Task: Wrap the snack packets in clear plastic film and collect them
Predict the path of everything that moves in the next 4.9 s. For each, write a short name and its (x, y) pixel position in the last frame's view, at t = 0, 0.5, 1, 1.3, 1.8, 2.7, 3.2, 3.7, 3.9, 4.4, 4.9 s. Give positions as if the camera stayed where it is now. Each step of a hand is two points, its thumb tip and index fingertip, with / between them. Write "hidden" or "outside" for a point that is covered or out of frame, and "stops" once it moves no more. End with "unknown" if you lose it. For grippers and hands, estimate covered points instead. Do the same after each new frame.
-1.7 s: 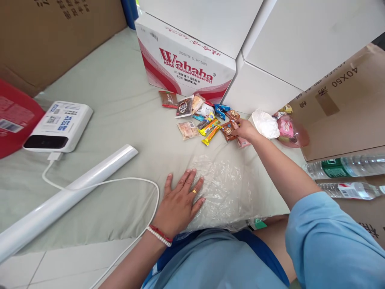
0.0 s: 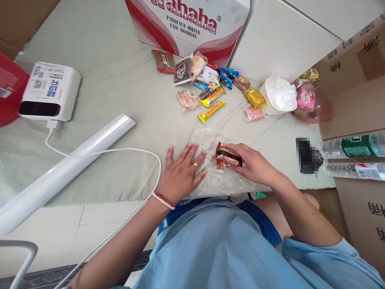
brown snack packets: (227, 157) (220, 162) (226, 165) (223, 164) (223, 167) (224, 170) (222, 168) (224, 168) stops
left hand: (205, 172)/(207, 154) (204, 177)/(201, 152) (202, 180)/(197, 154) (204, 183)/(195, 154) (200, 183)/(196, 156) (184, 197)/(194, 194) (183, 199)/(198, 193) (183, 199)/(194, 191) (182, 200)/(188, 199) (184, 195)/(191, 195) (187, 160)/(185, 162)
right hand: (235, 167)/(223, 147) (223, 169)/(219, 155) (231, 174)/(226, 156) (230, 170)/(220, 157) (229, 178)/(221, 159) (255, 192)/(252, 192) (226, 176)/(219, 166) (230, 177)/(231, 173) (235, 184)/(236, 174) (259, 196)/(249, 193) (261, 166)/(257, 167)

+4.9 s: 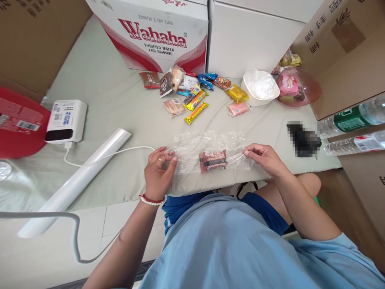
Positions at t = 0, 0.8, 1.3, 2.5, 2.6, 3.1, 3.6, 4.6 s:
brown snack packets: (213, 161) (221, 159) (221, 158) (209, 157) (208, 157) (217, 160) (211, 156) (207, 156)
clear plastic film sheet: (209, 156) (209, 149) (209, 153) (206, 155) (207, 156) (218, 156) (218, 158) (207, 156)
left hand: (176, 158)/(175, 161) (218, 163)/(222, 153) (220, 162)/(221, 155) (193, 148)/(183, 144) (194, 153)/(186, 151) (214, 155)/(217, 155) (220, 171)/(220, 156) (201, 157)/(197, 152)
right hand: (244, 153)/(244, 156) (216, 140)/(214, 129) (216, 140)/(216, 141) (213, 167)/(203, 162) (212, 167)/(203, 163) (221, 173)/(207, 174) (229, 157)/(230, 155) (211, 152)/(211, 154)

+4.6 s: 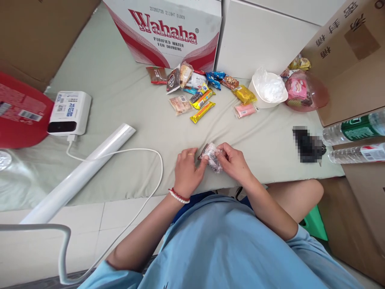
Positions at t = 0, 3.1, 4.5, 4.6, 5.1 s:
brown snack packets: (212, 157) (297, 94) hidden hidden (302, 99)
clear plastic film sheet: (212, 157) (297, 94) hidden hidden (302, 99)
clear plastic film sheet: hidden hidden hidden (271, 81) (217, 151)
crumpled clear plastic film: hidden hidden hidden (278, 77) (233, 148)
left hand: (206, 158)/(202, 152) (194, 174)/(197, 171) (193, 177)/(198, 173) (193, 175)/(198, 172) (214, 150)/(212, 157)
right hand: (217, 153)/(216, 155) (299, 72)/(293, 74) unknown

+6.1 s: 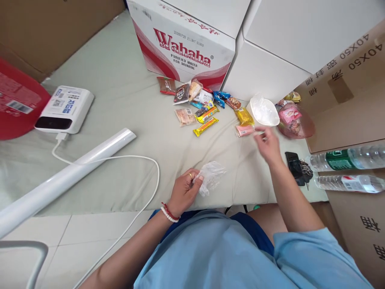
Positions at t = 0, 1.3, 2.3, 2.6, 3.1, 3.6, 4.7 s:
clear plastic film sheet: (210, 176) (222, 181) (223, 176) (219, 174) (223, 172) stops
left hand: (202, 176)/(198, 187) (216, 181)/(215, 182) (208, 176)/(199, 169) (193, 164)/(190, 169) (200, 174)/(201, 170) (204, 161)/(194, 153) (205, 172)/(211, 171)
right hand: (255, 135)/(255, 128) (230, 180)/(232, 167) (236, 180)/(235, 180) (245, 173)/(245, 175) (240, 173)/(240, 165) (219, 183)/(211, 185) (242, 200)/(232, 202)

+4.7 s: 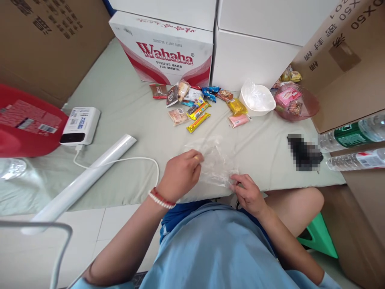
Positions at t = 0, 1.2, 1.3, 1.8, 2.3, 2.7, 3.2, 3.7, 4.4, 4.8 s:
clear plastic film sheet: (215, 163) (221, 164) (222, 166) (220, 177) (216, 173) (214, 167) (210, 168) stops
pale beige snack packet: (179, 116) (179, 116) (179, 116) (179, 116) (179, 116) (179, 116) (179, 116) (171, 116) (194, 161) (194, 161)
pink snack packet: (239, 120) (239, 120) (239, 120) (239, 120) (239, 120) (239, 120) (239, 120) (239, 120) (239, 120) (232, 126)
left hand: (196, 163)/(203, 163) (200, 156)/(197, 144) (199, 159)/(198, 148) (204, 167)/(207, 156) (201, 165)/(201, 153) (194, 160)/(194, 149) (197, 178)/(191, 159) stops
right hand: (238, 187)/(228, 190) (251, 157)/(251, 156) (252, 156)/(254, 153) (200, 145)/(198, 145) (212, 150)/(209, 148) (226, 198)/(218, 200) (218, 145)/(215, 144) (175, 122)/(177, 111) (229, 147)/(217, 139) (237, 130)/(232, 123)

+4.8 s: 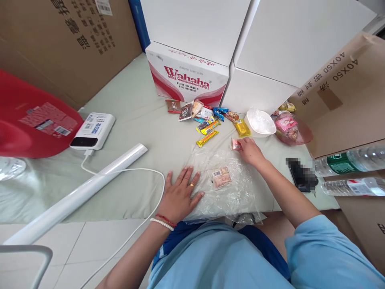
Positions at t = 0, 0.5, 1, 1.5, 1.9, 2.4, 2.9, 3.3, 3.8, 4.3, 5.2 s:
clear plastic film sheet: (225, 186) (225, 186) (225, 186) (225, 186) (225, 186) (225, 186) (226, 183) (224, 172) (224, 168) (221, 171) (216, 177)
pink snack packet: (238, 144) (236, 143) (220, 179) (219, 178) (220, 175) (225, 177) (225, 177) (225, 177) (229, 178) (229, 179) (219, 179)
right hand: (242, 149)/(237, 142) (236, 149)/(237, 143) (225, 186)/(219, 172) (226, 186)/(215, 170) (223, 184)/(217, 169) (238, 234)/(229, 196) (253, 204)/(247, 201) (249, 173)/(247, 174) (229, 158)/(228, 146) (229, 167)/(224, 167) (225, 184)/(215, 186)

